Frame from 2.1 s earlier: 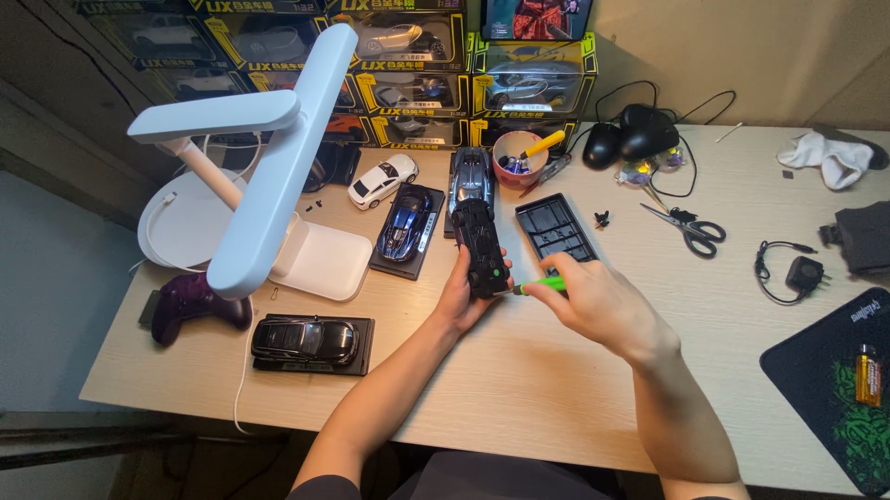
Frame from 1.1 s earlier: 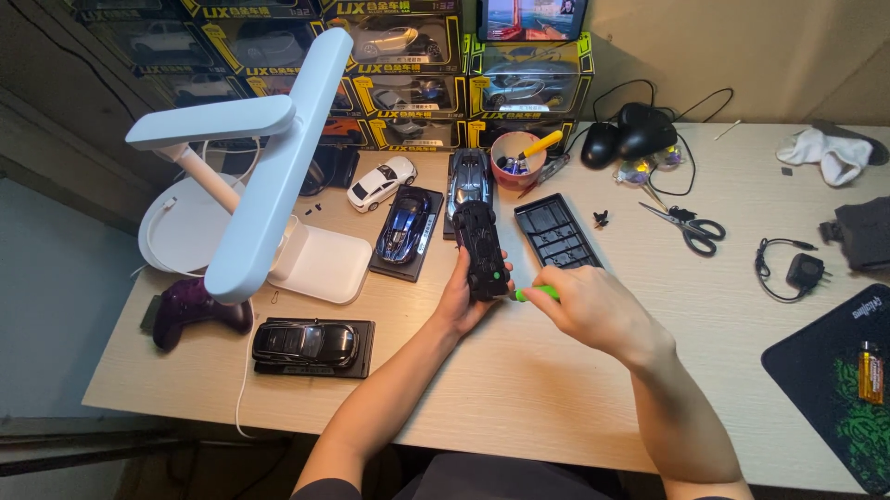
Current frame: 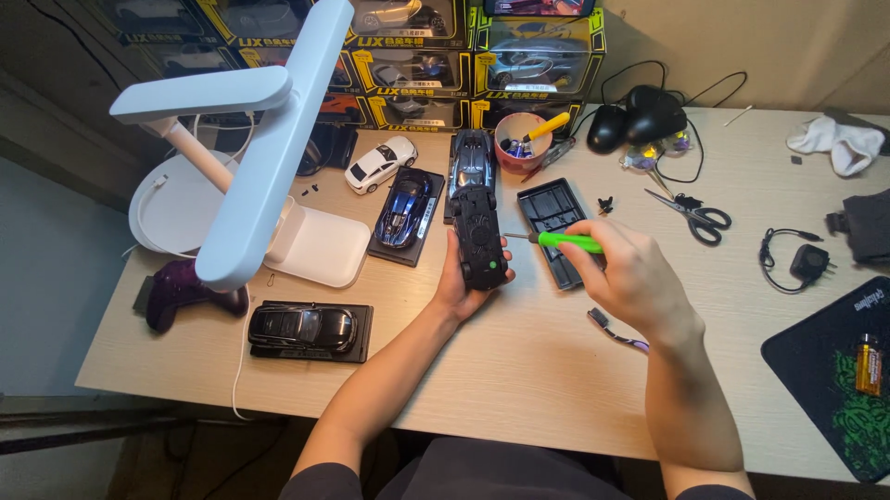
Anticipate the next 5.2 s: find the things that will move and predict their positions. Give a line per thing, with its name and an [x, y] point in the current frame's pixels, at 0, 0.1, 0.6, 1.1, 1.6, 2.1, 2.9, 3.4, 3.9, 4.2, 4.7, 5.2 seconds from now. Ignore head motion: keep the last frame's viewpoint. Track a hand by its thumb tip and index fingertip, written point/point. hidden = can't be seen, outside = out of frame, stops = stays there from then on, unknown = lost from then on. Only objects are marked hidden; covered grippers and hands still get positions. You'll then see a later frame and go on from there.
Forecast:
left hand: [448, 226]/[501, 234] [449, 226]/[503, 236] [453, 228]/[505, 238] [457, 229]/[508, 237] [467, 238]/[489, 233] [465, 236]/[492, 229] [465, 234]/[492, 230] stops
right hand: [566, 246]/[566, 233] [557, 246]/[558, 234] [556, 245]/[559, 234] [567, 239]/[589, 261] [572, 228]/[601, 271] [559, 248]/[553, 248] [566, 246]/[566, 214] [560, 235]/[577, 236] [573, 229]/[572, 214] [568, 232]/[572, 210] [555, 247]/[575, 201] [568, 226]/[572, 195]

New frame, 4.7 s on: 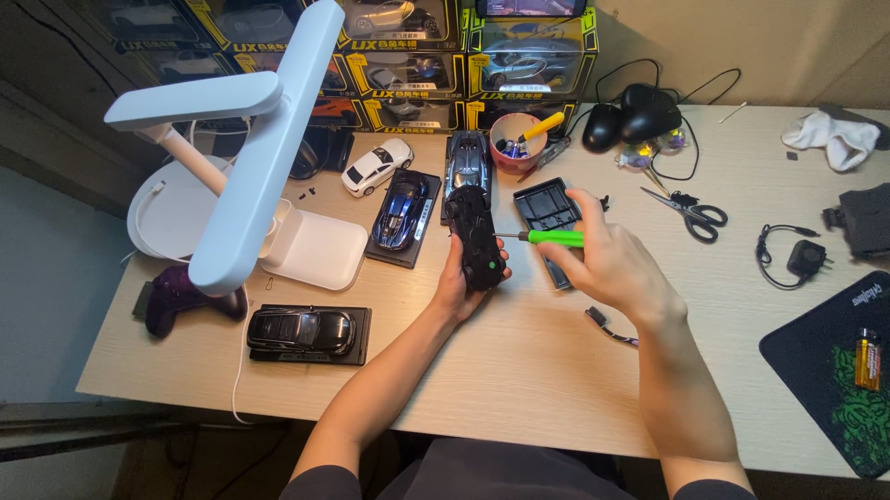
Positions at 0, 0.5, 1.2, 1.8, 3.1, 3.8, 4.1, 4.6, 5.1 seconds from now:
purple model car with black underside: [476, 237] [481, 241] [482, 243] [479, 240] [493, 248] [485, 248] stops
green-handled screwdriver: [547, 237] [548, 237] [550, 238] [548, 235] [557, 214] [563, 229] [562, 227] [560, 218] [558, 217]
left hand: [453, 231]/[497, 236] [459, 231]/[503, 239] [460, 234]/[505, 241] [456, 229]/[505, 240] [483, 247]/[496, 245] [497, 263]/[484, 209] [493, 270]/[483, 207] [493, 264]/[481, 209] [487, 259]/[479, 208]
right hand: [550, 247]/[569, 201] [564, 226]/[567, 195] [563, 228]/[573, 192] [549, 254]/[569, 197] [575, 213]/[579, 210] [580, 228]/[570, 238] [578, 227]/[565, 233] [565, 217]/[561, 200] [562, 219]/[559, 208]

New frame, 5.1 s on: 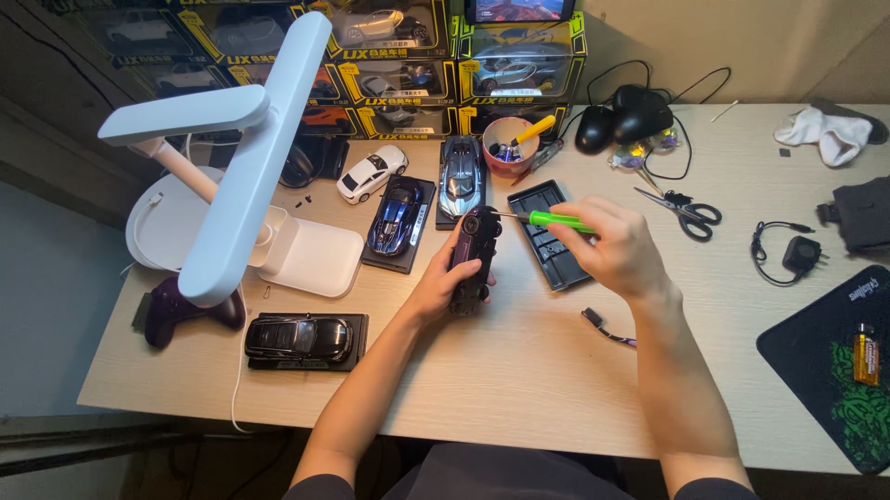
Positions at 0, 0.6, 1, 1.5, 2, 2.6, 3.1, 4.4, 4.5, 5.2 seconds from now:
green-handled screwdriver: [548, 219] [547, 223] [542, 215] [539, 218] [541, 218] [539, 218] [537, 218] [543, 215] [543, 215] [589, 182]
left hand: [480, 263]/[471, 212] [468, 254]/[464, 209] [462, 251]/[457, 203] [459, 250]/[453, 203] [460, 253]/[454, 208] [460, 249]/[453, 203] [459, 247]/[453, 203] [459, 246]/[457, 203] [459, 246]/[455, 202] [475, 255]/[458, 203]
right hand: [552, 221]/[549, 210] [557, 214]/[549, 218] [546, 220]/[556, 199] [551, 223]/[555, 204] [551, 222]/[545, 211] [546, 235]/[557, 201] [548, 234]/[554, 201] [558, 218]/[550, 209] [561, 215]/[557, 208] [612, 192]/[607, 185]

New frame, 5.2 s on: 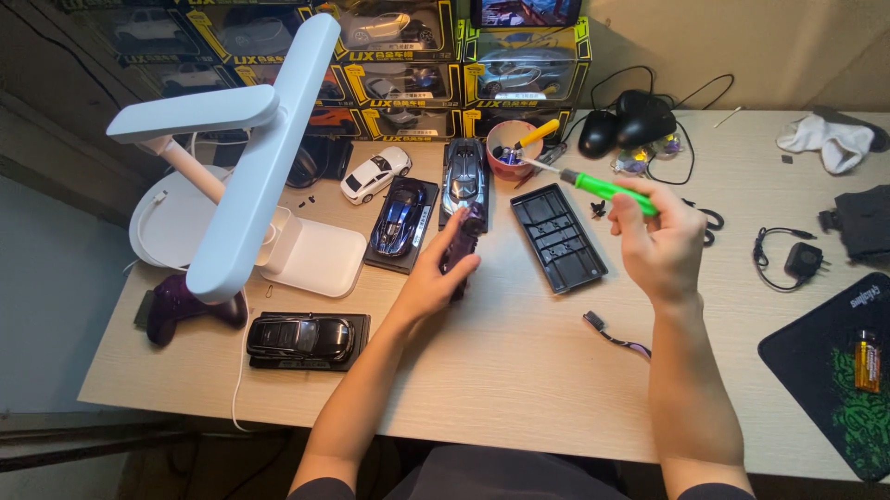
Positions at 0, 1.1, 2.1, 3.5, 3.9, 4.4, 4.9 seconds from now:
purple model car with black underside: [463, 250] [487, 275] [488, 273] [486, 273] [487, 272] [479, 257] [440, 236]
green-handled screwdriver: [594, 185] [586, 214] [584, 222] [574, 229] [575, 229] [581, 223] [570, 232]
left hand: [479, 256]/[463, 204] [488, 299]/[496, 254] [492, 297]/[497, 252] [493, 296]/[494, 252] [492, 297]/[493, 251] [490, 277]/[483, 235] [441, 228]/[449, 222]
right hand: [617, 195]/[612, 188] [563, 237]/[575, 236] [564, 243]/[578, 238] [556, 250]/[572, 245] [557, 250]/[573, 245] [561, 244]/[577, 241] [553, 254]/[565, 251]

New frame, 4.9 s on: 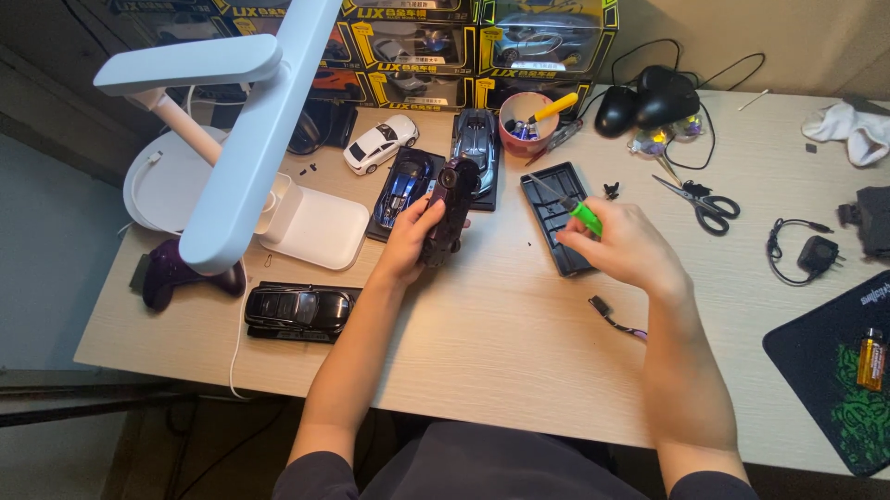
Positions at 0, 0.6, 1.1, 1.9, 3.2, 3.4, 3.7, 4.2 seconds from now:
purple model car with black underside: [448, 211] [437, 201] [448, 207] [441, 203] [451, 210] [456, 211] [465, 216] [457, 209]
green-handled screwdriver: [584, 214] [531, 231] [602, 213] [515, 267] [510, 252] [513, 248] [515, 265] [511, 253]
left hand: [449, 203]/[458, 197] [425, 185]/[448, 190] [429, 188]/[464, 192] [417, 191]/[458, 189] [437, 198]/[453, 201] [442, 201]/[459, 204] [447, 202]/[483, 208] [441, 197]/[457, 197]
right hand: [564, 236]/[577, 233] [531, 237]/[539, 236] [601, 237]/[608, 237] [515, 276]/[505, 263] [501, 241]/[523, 240] [505, 242]/[537, 243] [519, 272]/[523, 271] [518, 258]/[516, 250]

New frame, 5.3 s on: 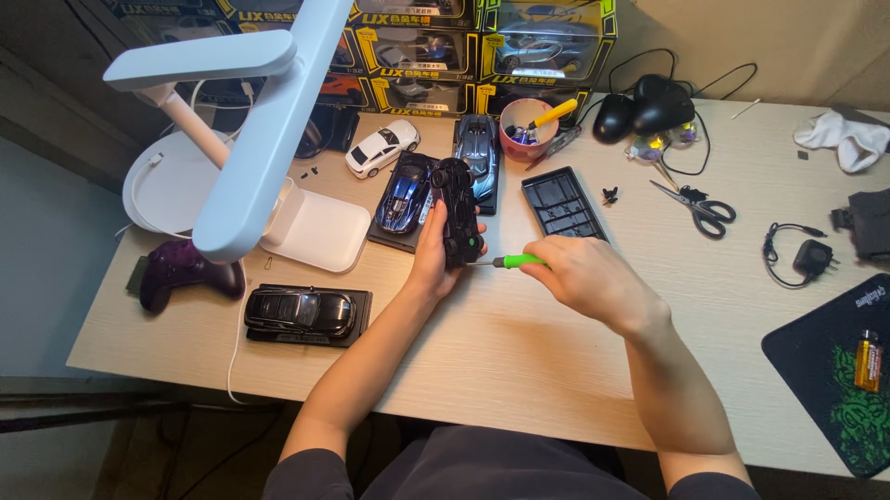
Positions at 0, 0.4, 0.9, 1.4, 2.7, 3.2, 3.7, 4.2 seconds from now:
purple model car with black underside: [458, 212] [451, 206] [536, 217] [459, 197] [485, 214] stops
green-handled screwdriver: [520, 261] [583, 173] [518, 199] [606, 164] [543, 225] [541, 226] stops
left hand: [443, 201]/[457, 201] [438, 197]/[448, 188] [541, 247]/[529, 196] [450, 198]/[452, 174] [468, 200]/[500, 200] [467, 204]/[485, 195] [469, 204]/[485, 197] [477, 207]/[486, 195]
right hand: [527, 268]/[527, 257] [600, 175]/[567, 207] [512, 206]/[497, 223] [617, 169]/[593, 193] [550, 229]/[548, 220] [549, 231]/[549, 222] [549, 229]/[551, 219] [553, 235]/[552, 227]

